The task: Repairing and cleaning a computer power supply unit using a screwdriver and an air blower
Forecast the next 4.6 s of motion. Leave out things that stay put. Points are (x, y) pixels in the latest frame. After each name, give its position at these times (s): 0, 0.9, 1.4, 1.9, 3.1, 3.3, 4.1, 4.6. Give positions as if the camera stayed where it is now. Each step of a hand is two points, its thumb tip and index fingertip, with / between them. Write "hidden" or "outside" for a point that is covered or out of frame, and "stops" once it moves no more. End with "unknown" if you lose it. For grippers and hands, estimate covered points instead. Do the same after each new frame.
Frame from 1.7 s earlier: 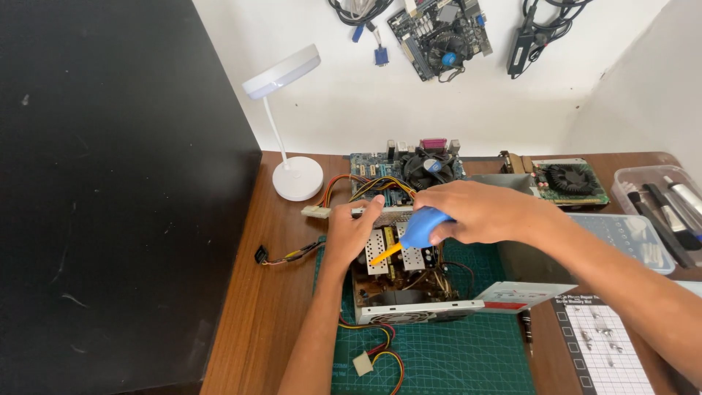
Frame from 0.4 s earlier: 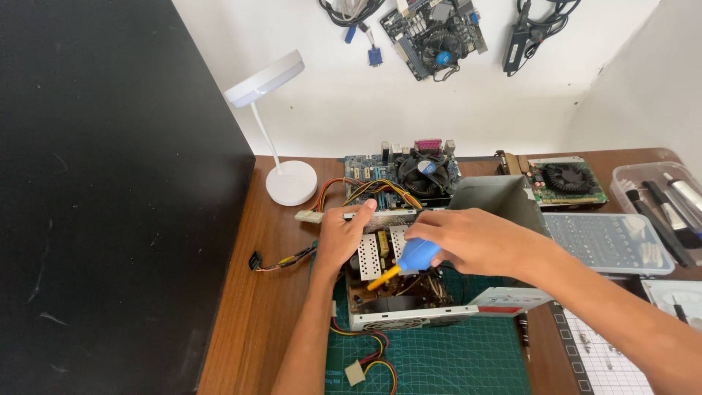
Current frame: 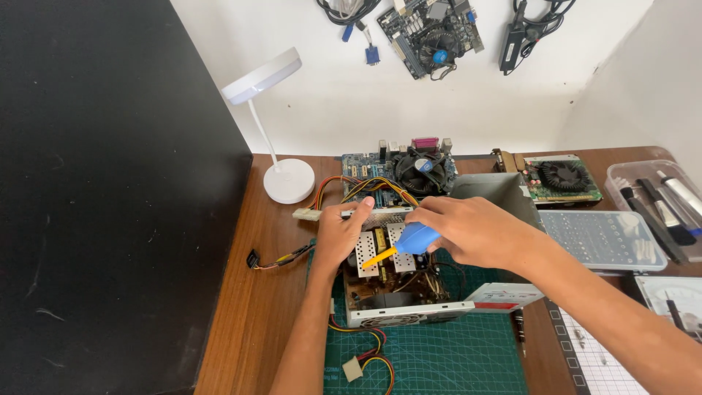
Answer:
blue air blower with yellow nozzle: (414, 239) (419, 226) (421, 225) (423, 230) (407, 216) (402, 221) (386, 216) (386, 220)
left hand: (370, 199)/(374, 222) (368, 202)/(368, 230) (368, 200)/(373, 225) (368, 202)/(371, 227) (368, 201)/(372, 229) (368, 200)/(373, 227) (362, 196)/(365, 234) (360, 194)/(360, 235)
right hand: (433, 246)/(416, 225) (440, 232)/(429, 216) (435, 235)/(433, 219) (429, 245)/(432, 222) (420, 232)/(402, 202) (418, 236)/(396, 208) (382, 244)/(375, 205) (380, 244)/(373, 209)

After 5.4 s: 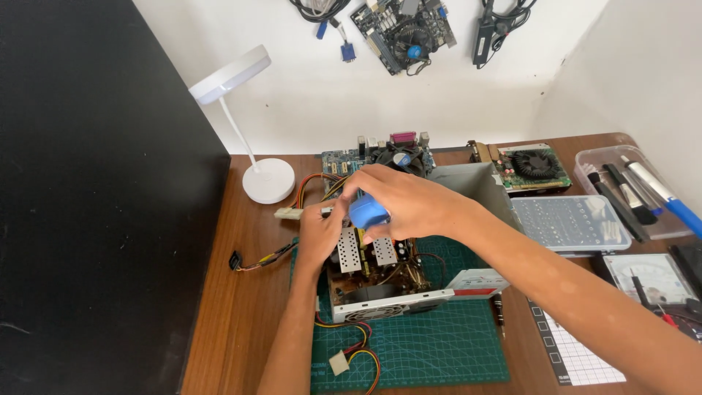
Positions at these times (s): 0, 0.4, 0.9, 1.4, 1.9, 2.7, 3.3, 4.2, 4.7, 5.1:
blue air blower with yellow nozzle: (367, 213) (368, 215) (372, 212) (374, 203) (374, 191) (377, 196) (379, 182) (368, 220) (369, 218) (367, 224)
left hand: (342, 191)/(345, 228) (344, 193)/(351, 230) (346, 195)/(354, 226) (347, 194)/(353, 225) (348, 193)/(355, 218) (348, 192)/(354, 222) (346, 194)/(353, 220) (346, 191)/(352, 224) (348, 190)/(357, 217) (346, 193)/(353, 222)
right hand: (365, 246)/(353, 201) (367, 231)/(357, 213) (368, 232)/(350, 207) (361, 224)/(362, 194) (357, 228)/(361, 180) (354, 227)/(362, 193) (353, 190)/(361, 174) (358, 246)/(356, 216) (355, 247)/(359, 215) (357, 240)/(361, 222)

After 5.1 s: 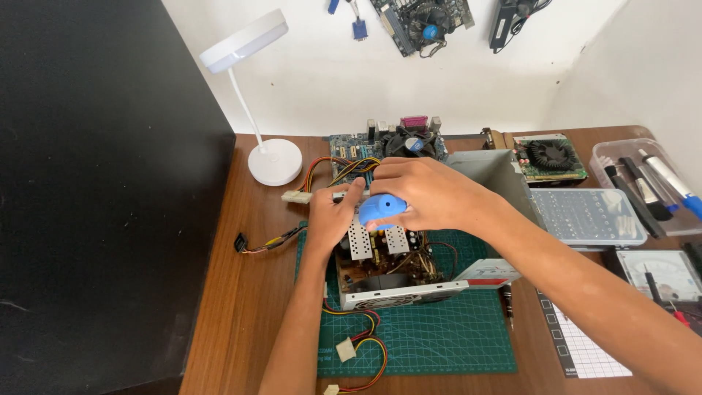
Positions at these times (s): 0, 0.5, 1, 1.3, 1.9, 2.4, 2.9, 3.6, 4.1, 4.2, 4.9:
blue air blower with yellow nozzle: (382, 210) (381, 231) (378, 232) (378, 231) (374, 209) (388, 204) (389, 220) (399, 212) (398, 212) (396, 217) (400, 212)
right hand: (370, 226)/(375, 207) (369, 247)/(376, 227) (373, 252)/(368, 226) (370, 259)/(359, 226) (362, 247)/(357, 197) (392, 237)/(374, 189) (416, 221)/(387, 201) (406, 227)/(389, 198) (408, 225)/(395, 202) stops

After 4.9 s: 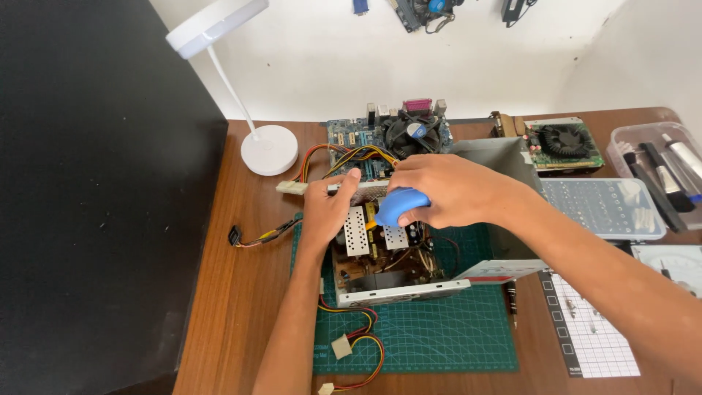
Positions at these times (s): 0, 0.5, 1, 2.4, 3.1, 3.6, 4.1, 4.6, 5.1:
blue air blower with yellow nozzle: (399, 206) (398, 204) (395, 188) (387, 187) (384, 203) (385, 191) (388, 193) (388, 185) (396, 164)
left hand: (355, 172)/(362, 199) (354, 171)/(363, 196) (354, 170)/(364, 192) (355, 168)/(358, 204) (347, 169)/(357, 172) (350, 168)/(363, 190) (351, 170)/(362, 198) (352, 167)/(353, 205) (353, 169)/(362, 194)
right hand: (403, 222)/(394, 199) (398, 218)/(394, 195) (390, 220)/(384, 165) (383, 224)/(382, 167) (378, 235)/(379, 184) (376, 226)/(378, 170) (388, 225)/(379, 168) (386, 206)/(382, 165) (392, 189)/(412, 127)

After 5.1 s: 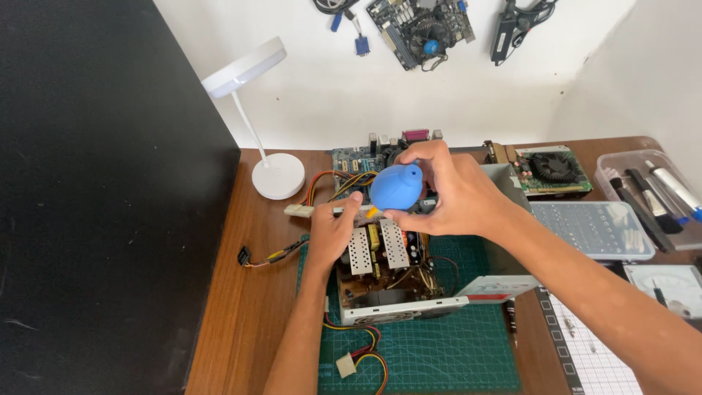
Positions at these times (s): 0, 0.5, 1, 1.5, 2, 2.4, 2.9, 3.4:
blue air blower with yellow nozzle: (396, 189) (390, 197) (396, 209) (397, 210) (398, 218) (398, 217) (401, 208) (401, 211)
left hand: (356, 195)/(365, 218) (358, 195)/(355, 232) (355, 195)/(351, 229) (355, 196)/(358, 224) (353, 195)/(356, 224) (355, 192)/(356, 225) (356, 192)/(352, 231) (354, 192)/(356, 223)
right hand: (393, 211)/(410, 157) (383, 221)/(383, 174) (388, 235)/(387, 191) (384, 241)/(388, 199) (400, 227)/(386, 209) (401, 225)/(389, 211) (390, 231)/(391, 199) (389, 249)/(404, 214)

